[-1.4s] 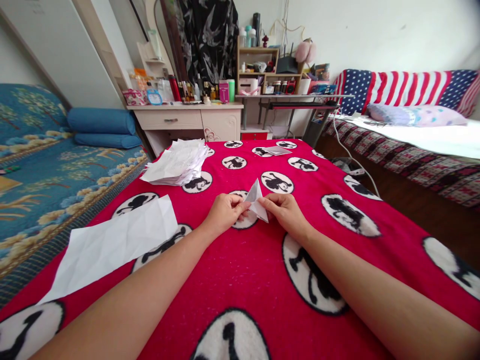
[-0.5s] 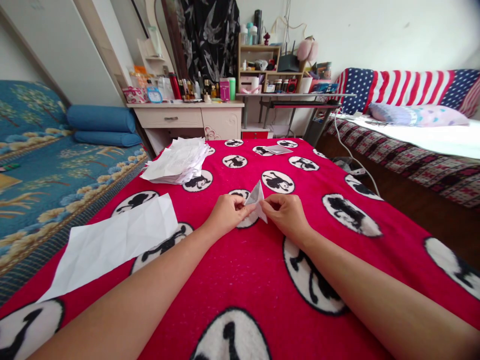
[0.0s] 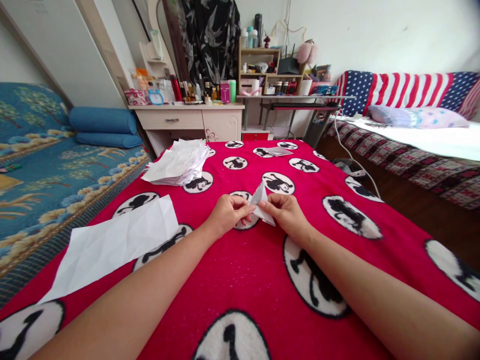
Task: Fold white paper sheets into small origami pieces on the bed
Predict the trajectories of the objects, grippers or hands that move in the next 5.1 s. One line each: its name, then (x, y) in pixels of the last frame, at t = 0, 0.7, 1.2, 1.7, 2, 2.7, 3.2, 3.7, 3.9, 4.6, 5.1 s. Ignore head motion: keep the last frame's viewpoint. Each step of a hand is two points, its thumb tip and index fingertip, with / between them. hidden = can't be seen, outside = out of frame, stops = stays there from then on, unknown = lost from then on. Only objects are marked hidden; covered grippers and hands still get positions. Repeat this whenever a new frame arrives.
white origami paper boat: (261, 203) (261, 203) (263, 204) (258, 200) (255, 193) (251, 199) (252, 203) (256, 202) (257, 202) (261, 213) (262, 208)
left hand: (257, 207)/(251, 218) (251, 196)/(249, 181) (259, 211)/(259, 192) (254, 202)/(250, 199) (253, 200)/(244, 197) (255, 205)/(251, 203) (254, 205)/(251, 202) (255, 205)/(252, 202) (255, 206)/(252, 202) (256, 214)/(266, 202) (257, 214)/(258, 213)
right hand: (257, 203)/(267, 214) (261, 198)/(260, 196) (262, 198)/(261, 199) (268, 193)/(265, 203) (259, 201)/(258, 204) (260, 209)/(262, 216) (256, 206)/(255, 214) (262, 197)/(263, 212) (262, 197)/(261, 210) (255, 210)/(258, 215) (261, 206)/(260, 211)

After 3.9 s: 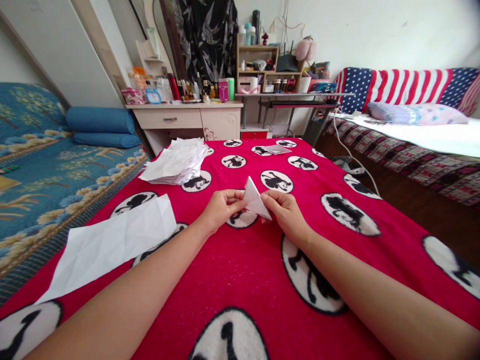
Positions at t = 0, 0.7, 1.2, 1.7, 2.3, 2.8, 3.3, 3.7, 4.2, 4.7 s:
white origami paper boat: (254, 200) (259, 211) (260, 206) (256, 201) (252, 202) (252, 210) (247, 201) (257, 202) stops
left hand: (252, 204)/(250, 201) (253, 212)/(263, 199) (255, 212)/(256, 211) (258, 209)/(253, 212) (256, 203)/(253, 191) (254, 201)/(254, 201) (245, 190)/(243, 193) (257, 209)/(251, 210) (255, 210)/(246, 218) (258, 210)/(248, 217)
right hand: (260, 195)/(259, 208) (253, 208)/(256, 213) (258, 204)/(258, 209) (265, 203)/(269, 209) (256, 200)/(263, 210) (253, 203)/(261, 214) (249, 211)/(255, 215) (263, 191)/(266, 200) (261, 193)/(265, 202) (260, 194)/(264, 203)

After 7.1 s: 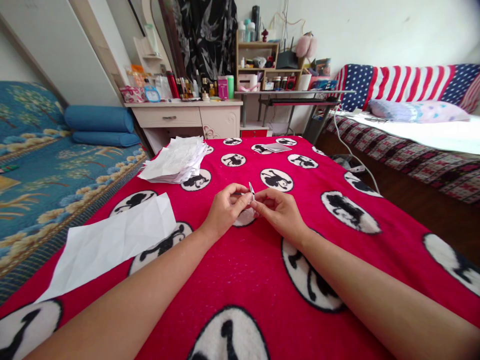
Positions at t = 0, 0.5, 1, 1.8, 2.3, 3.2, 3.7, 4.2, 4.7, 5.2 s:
left hand: (252, 195)/(249, 194) (248, 196)/(244, 189) (252, 199)/(251, 186) (250, 195)/(243, 189) (245, 193)/(240, 188) (241, 190)/(240, 188) (245, 192)/(244, 189) (250, 197)/(252, 194) (248, 196)/(250, 195) (244, 193)/(246, 193)
right hand: (251, 204)/(251, 201) (262, 193)/(262, 187) (263, 194)/(261, 191) (259, 195)/(257, 202) (266, 192)/(262, 204) (257, 197)/(258, 184) (258, 195)/(257, 198) (255, 199)/(253, 190) (256, 198)/(253, 192) (263, 196)/(257, 194)

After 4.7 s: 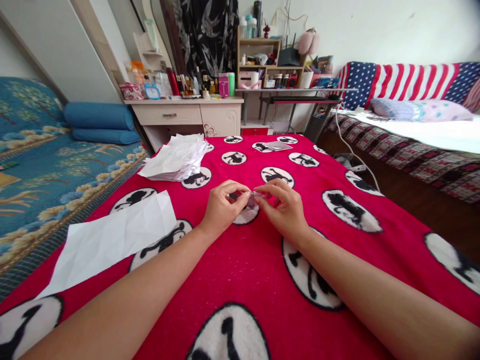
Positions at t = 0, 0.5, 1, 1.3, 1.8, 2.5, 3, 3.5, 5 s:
white origami paper boat: (252, 199) (252, 196) (251, 194) (252, 193) (251, 194) (250, 182) (249, 181) (248, 183) (244, 183)
left hand: (249, 193)/(251, 193) (245, 191)/(247, 191) (233, 188)/(238, 185) (228, 192)/(238, 193) (237, 194)/(240, 194) (242, 196)/(244, 192) (245, 197)/(247, 190) (249, 203)/(250, 193) (246, 200)/(236, 186)
right hand: (257, 196)/(254, 190) (264, 194)/(258, 192) (271, 190)/(267, 187) (276, 191)/(267, 189) (269, 192)/(267, 192) (266, 196)/(259, 181) (259, 202)/(259, 184) (258, 202)/(259, 184) (258, 203)/(254, 189)

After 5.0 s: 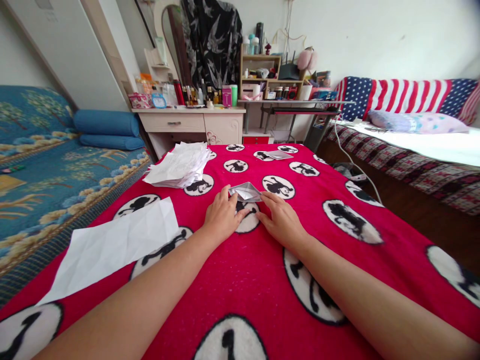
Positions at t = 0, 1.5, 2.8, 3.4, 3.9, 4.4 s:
white origami paper boat: (246, 192) (279, 153) stops
creased white paper sheet: (117, 244) (117, 244) (117, 244) (117, 244) (127, 245) (129, 245)
left hand: (248, 209)/(238, 194) (239, 198)/(241, 193) (238, 201)/(241, 196) (233, 202)/(239, 197) (181, 223)/(175, 199) (164, 218)/(169, 201)
right hand: (259, 212)/(256, 198) (277, 160)/(283, 154) (273, 165)/(280, 159) (242, 215)/(239, 203) stops

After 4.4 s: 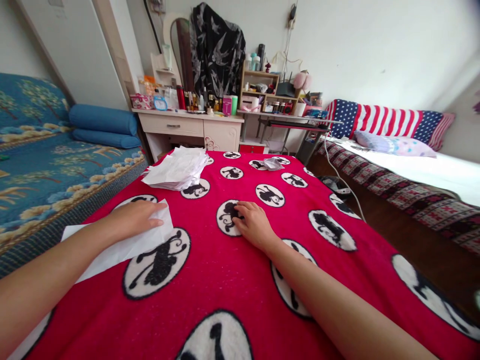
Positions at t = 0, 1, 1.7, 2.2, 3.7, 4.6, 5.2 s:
creased white paper sheet: (124, 243) (246, 217) (251, 231) (245, 226) (242, 228) (237, 223) (242, 234)
left hand: (160, 218)/(166, 203) (222, 189)/(215, 193) (242, 219)/(234, 189) (233, 220)/(232, 213) (229, 216)/(232, 212) (228, 205)/(224, 193) (236, 214)/(235, 202)
right hand: (235, 219)/(232, 209) (272, 189)/(253, 200) (266, 209)/(273, 197) (256, 222)/(256, 216) (258, 217)/(258, 203) (251, 223)/(250, 210) (250, 224)/(250, 211)

